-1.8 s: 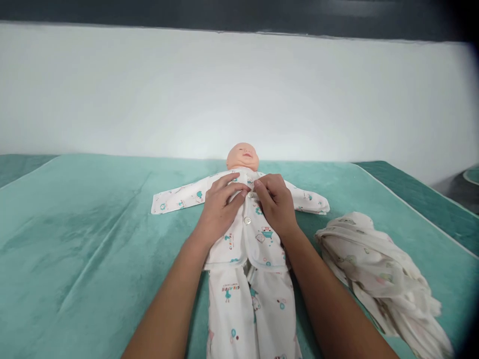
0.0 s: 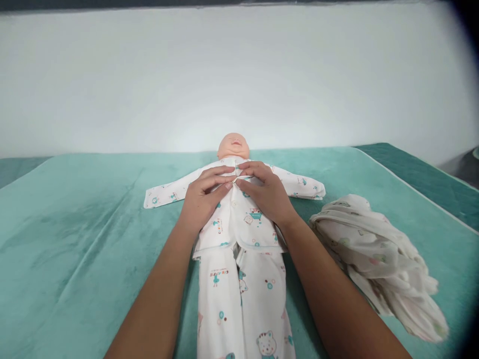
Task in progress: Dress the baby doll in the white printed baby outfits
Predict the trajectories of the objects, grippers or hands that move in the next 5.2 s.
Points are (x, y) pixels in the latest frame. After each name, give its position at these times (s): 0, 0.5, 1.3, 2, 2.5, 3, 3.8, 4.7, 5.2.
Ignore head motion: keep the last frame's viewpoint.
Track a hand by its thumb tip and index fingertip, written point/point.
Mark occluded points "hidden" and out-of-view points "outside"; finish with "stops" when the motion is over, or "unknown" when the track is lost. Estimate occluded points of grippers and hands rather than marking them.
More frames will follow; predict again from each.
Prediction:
white printed baby shirt: (237, 209) (239, 210) (237, 214) (237, 218) (238, 219) (237, 219) (238, 217) (251, 218) (274, 220)
left hand: (234, 184)/(240, 180) (236, 181)/(241, 178) (236, 206)/(240, 205) (233, 203)/(235, 203) (238, 204)/(234, 203) (239, 204)/(233, 205) (236, 201)/(232, 205) (230, 192)/(220, 195) (209, 187)/(208, 182)
right hand: (239, 181)/(240, 181) (244, 175)/(243, 184) (239, 191)/(241, 201) (237, 206)/(240, 202) (238, 205)/(236, 202) (237, 205)/(241, 202) (237, 202)/(239, 198) (251, 168)/(260, 190) (259, 178)/(268, 185)

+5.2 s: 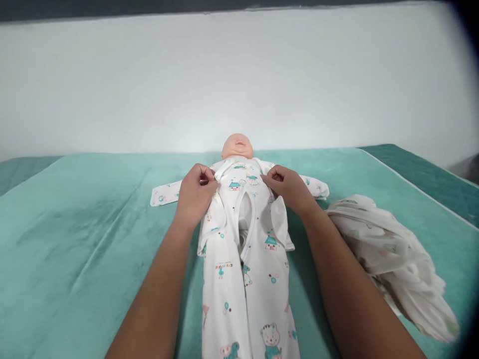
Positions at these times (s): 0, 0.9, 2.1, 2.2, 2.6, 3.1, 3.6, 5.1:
white printed baby shirt: (278, 217) (282, 211) (288, 214) (288, 214) (279, 185) (200, 220) (212, 217) (293, 222)
baby doll: (242, 194) (242, 194) (242, 194) (242, 194) (242, 194) (243, 198) (258, 191) (249, 191)
left hand: (214, 185)/(213, 180) (193, 176)/(194, 167) (194, 182)/(205, 172) (190, 183)/(202, 174) (193, 182)/(201, 174) (191, 181)/(197, 176) (188, 191)/(194, 177) (239, 171)/(250, 165)
right hand: (263, 177)/(272, 184) (292, 184)/(276, 166) (284, 174)/(272, 168) (289, 173)/(276, 168) (217, 174)/(214, 169) (202, 187)/(201, 184) (223, 170)/(224, 167) (278, 176)/(274, 164)

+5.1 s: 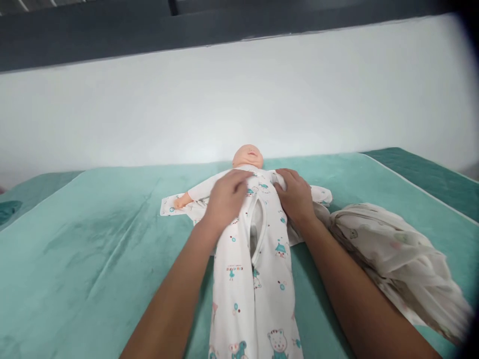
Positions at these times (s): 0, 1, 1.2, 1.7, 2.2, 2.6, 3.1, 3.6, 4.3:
white printed baby shirt: (293, 229) (293, 216) (289, 213) (289, 216) (300, 221) stops
white printed baby pants: (253, 274) (253, 274) (253, 274) (253, 274) (253, 274) (253, 274) (234, 259) (238, 278) (240, 303)
baby doll: (251, 199) (240, 189) (232, 189) (229, 190) (223, 193) (233, 201) stops
left hand: (241, 181)/(251, 175) (278, 186)/(279, 180) (268, 186)/(269, 181) (262, 177)/(268, 174) (262, 180)/(265, 173) (220, 173)/(223, 168) (212, 179)/(207, 189) (219, 181)/(212, 182) (201, 201)/(203, 218)
right hand: (280, 184)/(275, 172) (296, 182)/(289, 179) (297, 183)/(289, 179) (297, 183)/(288, 178) (311, 180)/(314, 165) (268, 182)/(265, 176) (244, 192)/(244, 181) (244, 195)/(252, 189) (250, 201)/(272, 210)

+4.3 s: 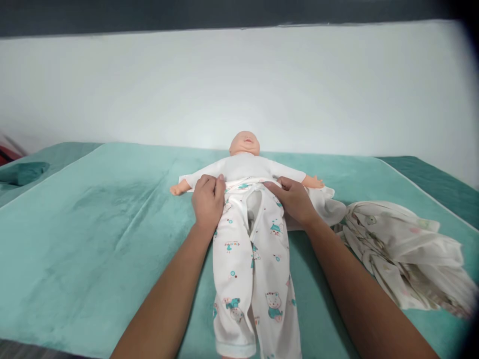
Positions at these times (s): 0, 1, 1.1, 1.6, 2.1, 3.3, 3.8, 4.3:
white printed baby pants: (253, 264) (255, 268) (255, 270) (255, 275) (254, 270) (261, 298) hidden hidden
left hand: (220, 177)/(220, 194) (231, 201)/(218, 210) (230, 201)/(218, 208) (237, 228)/(226, 214) (229, 227)/(220, 231) outside/(254, 297) unknown
right hand: (267, 182)/(285, 194) (273, 212)/(287, 213) (276, 209)/(288, 213) (274, 237)/(278, 226) (279, 228)/(288, 235) (278, 353)/(289, 312) unknown

